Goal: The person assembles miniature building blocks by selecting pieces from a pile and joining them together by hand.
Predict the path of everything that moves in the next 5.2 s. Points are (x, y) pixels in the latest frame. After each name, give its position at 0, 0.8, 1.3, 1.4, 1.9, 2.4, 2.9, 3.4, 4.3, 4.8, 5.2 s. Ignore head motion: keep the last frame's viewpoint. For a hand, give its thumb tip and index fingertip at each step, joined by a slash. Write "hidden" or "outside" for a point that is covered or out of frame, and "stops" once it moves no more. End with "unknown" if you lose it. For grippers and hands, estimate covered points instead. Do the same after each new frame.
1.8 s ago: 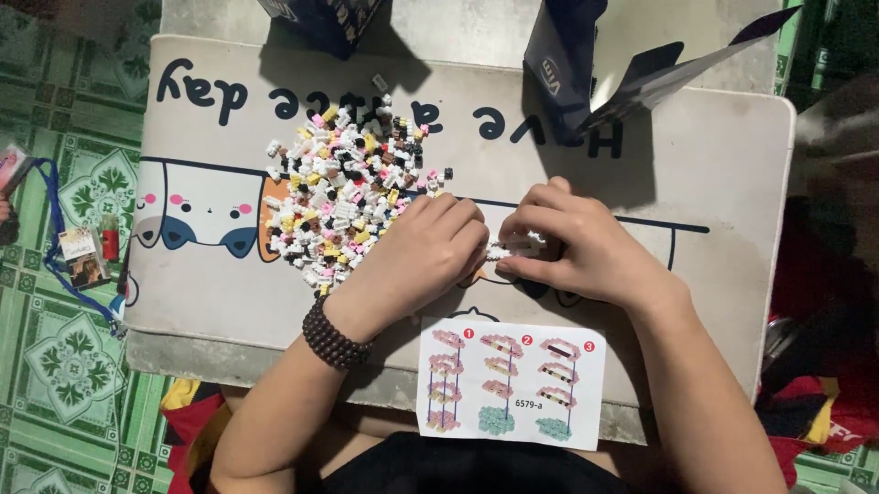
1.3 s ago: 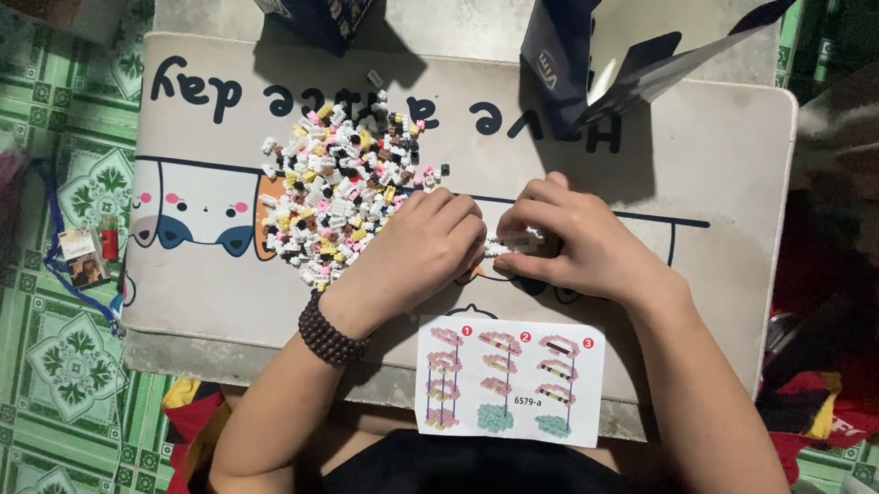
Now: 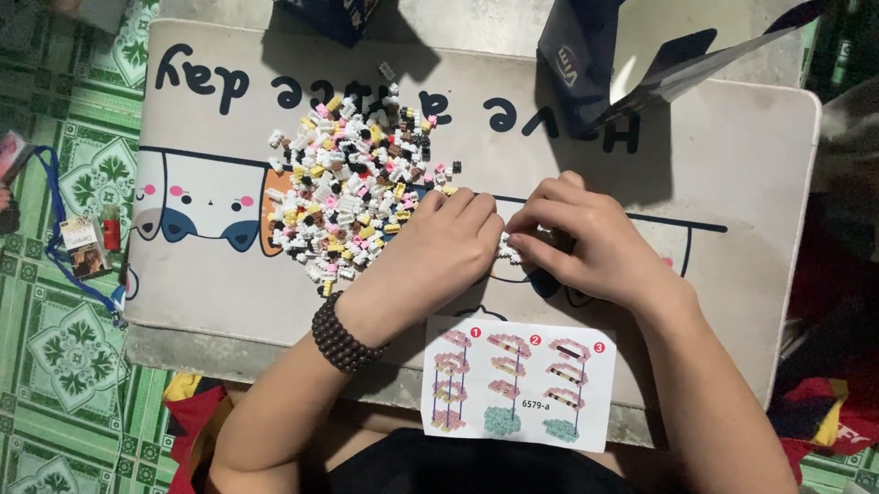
white and pink block assembly: (510, 250) (498, 283) (509, 267) (511, 267) (511, 258) (514, 257) (517, 256) (518, 257) (524, 259) (518, 254) (518, 253)
left hand: (498, 244)/(484, 231) (487, 258)/(487, 248) (479, 251)/(475, 247) (478, 252)/(476, 250) (489, 252)/(475, 236) (495, 253)/(481, 237) (498, 255)/(483, 238) (497, 247)/(483, 238) (490, 241)/(477, 246) (493, 251)/(484, 240) (493, 252)/(488, 235)
right hand: (511, 241)/(512, 237) (522, 275)/(520, 260) (514, 283)/(512, 253) (518, 282)/(517, 251) (508, 281)/(506, 255) (511, 275)/(507, 253) (509, 278)/(507, 253) (511, 276)/(510, 252) (509, 281)/(510, 258) (513, 282)/(512, 245) (512, 280)/(510, 239)

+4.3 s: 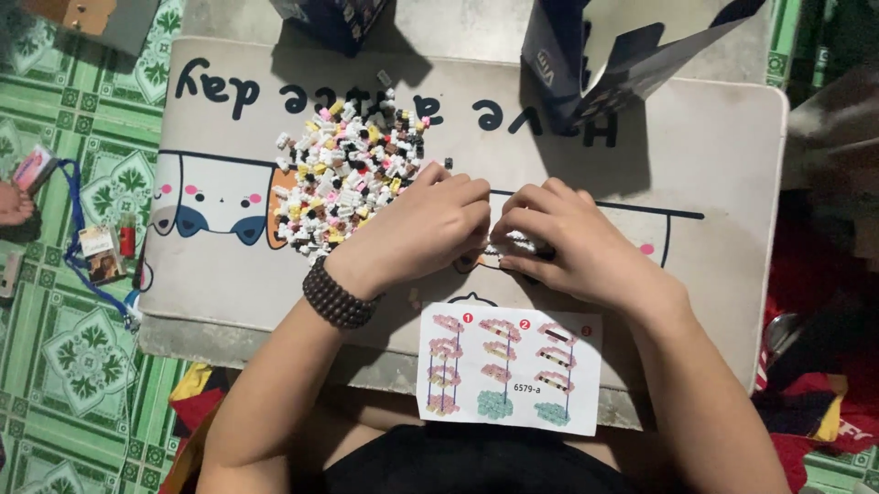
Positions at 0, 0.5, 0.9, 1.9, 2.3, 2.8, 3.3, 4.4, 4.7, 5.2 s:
white and pink block assembly: (512, 246) (506, 242) (507, 242) (507, 242) (508, 244) (506, 242) (496, 251) (510, 233) (508, 240) (508, 215)
left hand: (481, 231)/(468, 236) (484, 241)/(475, 230) (484, 242)/(480, 227) (484, 245)/(481, 227) (487, 246)/(482, 226) (483, 244)/(476, 228) (482, 235)/(478, 228) (463, 182)/(487, 167) (454, 177)/(480, 167) (494, 236)/(495, 186)
right hand: (497, 265)/(498, 245) (502, 268)/(501, 233) (501, 266)/(498, 227) (503, 267)/(502, 241) (503, 267)/(504, 241) (504, 265)/(504, 236) (508, 254)/(500, 229) (502, 233)/(516, 203) (535, 236)/(499, 213) (525, 236)/(519, 185)

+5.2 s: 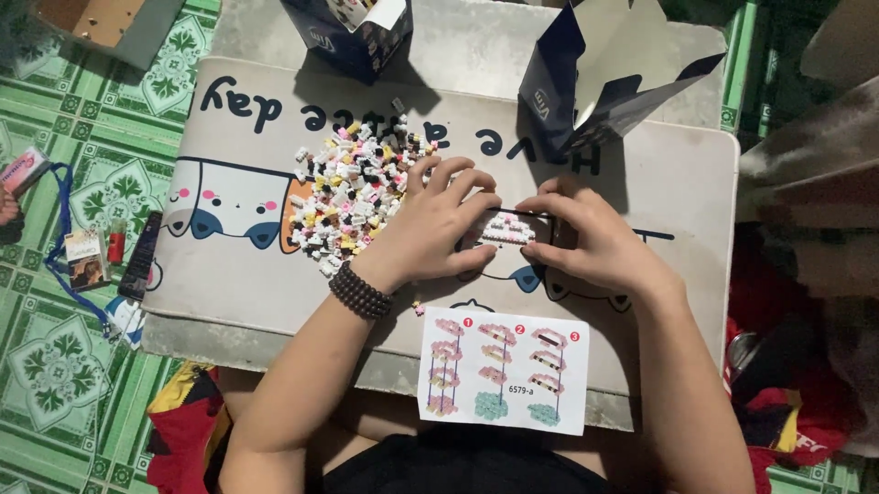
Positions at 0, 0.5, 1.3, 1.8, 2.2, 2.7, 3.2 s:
white and pink block assembly: (508, 229) (506, 211) (517, 197) (507, 198) (516, 201) (519, 211) (508, 213)
left hand: (494, 248)/(496, 204) (496, 223)/(501, 188) (495, 211)/(496, 182) (492, 215)/(489, 194) (494, 216)/(495, 197) (502, 223)/(502, 198) (497, 226)/(494, 203)
right hand: (523, 248)/(519, 202) (529, 226)/(523, 196) (528, 212)/(536, 187) (661, 399)/(650, 368) unknown

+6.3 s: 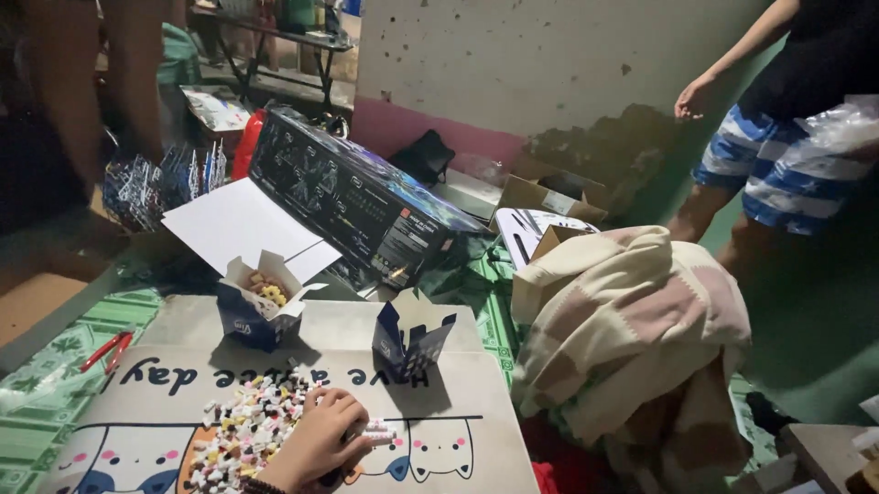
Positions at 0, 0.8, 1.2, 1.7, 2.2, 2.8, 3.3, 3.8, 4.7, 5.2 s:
white and pink block assembly: (376, 434) (376, 431) (370, 442) (374, 443) (372, 441) (375, 434) (366, 442) (373, 427) (374, 414) (374, 414)
left hand: (375, 436)/(360, 428) (368, 442)/(359, 425) (341, 426)/(345, 423) (319, 411)/(331, 411) (347, 446)/(343, 443) (350, 430)/(346, 428) (336, 423)/(337, 424) (315, 445)/(318, 443) (263, 442)/(272, 447) (284, 433)/(274, 430)
right hand: (446, 468)/(457, 480) (390, 425)/(384, 415) (395, 424)/(390, 417) (386, 446)/(385, 431) (384, 447)/(376, 422) (382, 442)/(380, 421) (377, 452)/(373, 427) (379, 435)/(378, 417) (386, 443)/(377, 424) (391, 444)/(379, 433)

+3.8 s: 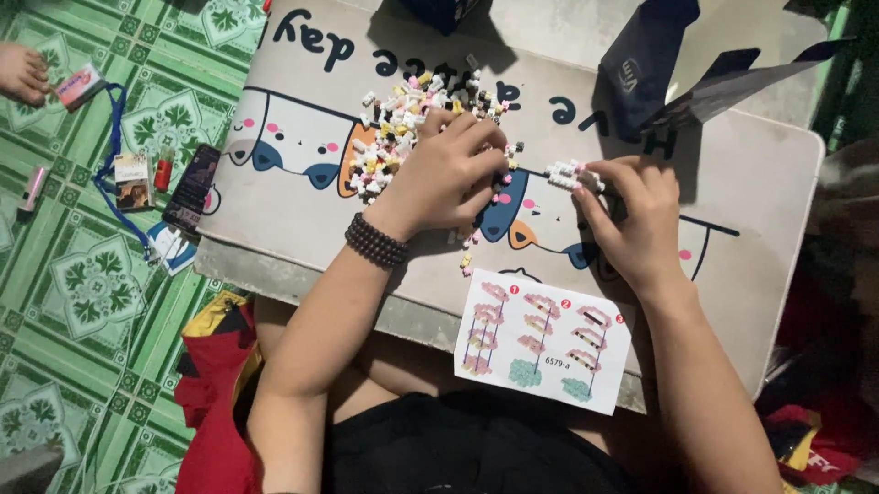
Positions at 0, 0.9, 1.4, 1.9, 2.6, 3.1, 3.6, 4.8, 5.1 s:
white and pink block assembly: (573, 176) (581, 158) stops
tiny white block: hidden hidden hidden (568, 217) (549, 217) (548, 212) stops
left hand: (492, 177)/(497, 176) (430, 153)/(441, 162) (456, 146)/(445, 138) (565, 213)/(550, 208) (471, 162)/(476, 161) (479, 173)/(488, 170) (451, 233)/(457, 224) (536, 214)/(525, 213) (532, 198)/(517, 202)
right hand: (578, 189)/(586, 166) (584, 202)/(579, 173) (591, 207)/(580, 187) (560, 223)/(565, 208) (548, 225)/(546, 206) (551, 217)/(558, 205) (551, 222)/(548, 208) stops

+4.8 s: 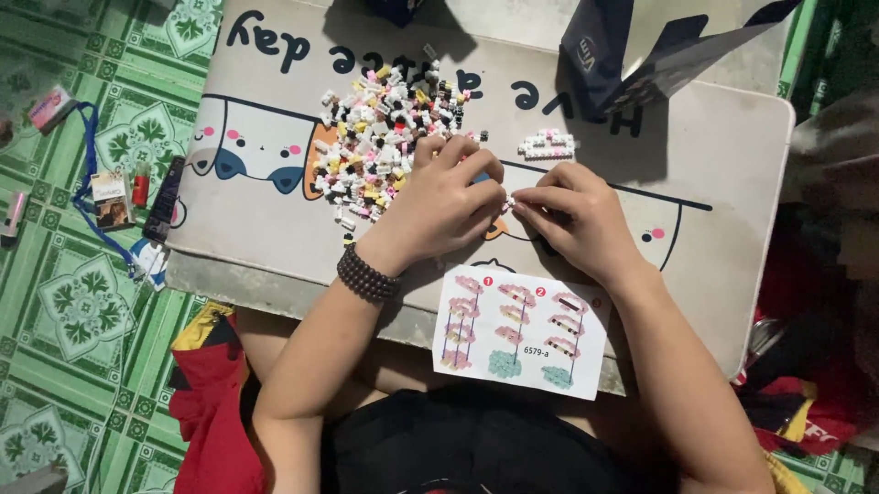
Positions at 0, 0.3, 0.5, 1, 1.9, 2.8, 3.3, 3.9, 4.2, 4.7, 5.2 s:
left hand: (504, 205)/(492, 205) (499, 189)/(483, 194) (496, 203)/(484, 205) (498, 202)/(484, 194) (507, 203)/(497, 199) (506, 202)/(498, 198) (508, 203)/(493, 202) (496, 214)/(495, 217) (475, 187)/(479, 185) (477, 179)/(473, 179) (460, 168)/(462, 169)
right hand: (519, 204)/(516, 195) (520, 206)/(516, 194) (520, 205)/(517, 193) (521, 204)/(519, 193) (519, 209)/(514, 199) (519, 206)/(516, 198) (518, 207)/(517, 199) (522, 202)/(518, 187) (515, 204)/(515, 189) (519, 202)/(515, 176) (519, 205)/(511, 185)

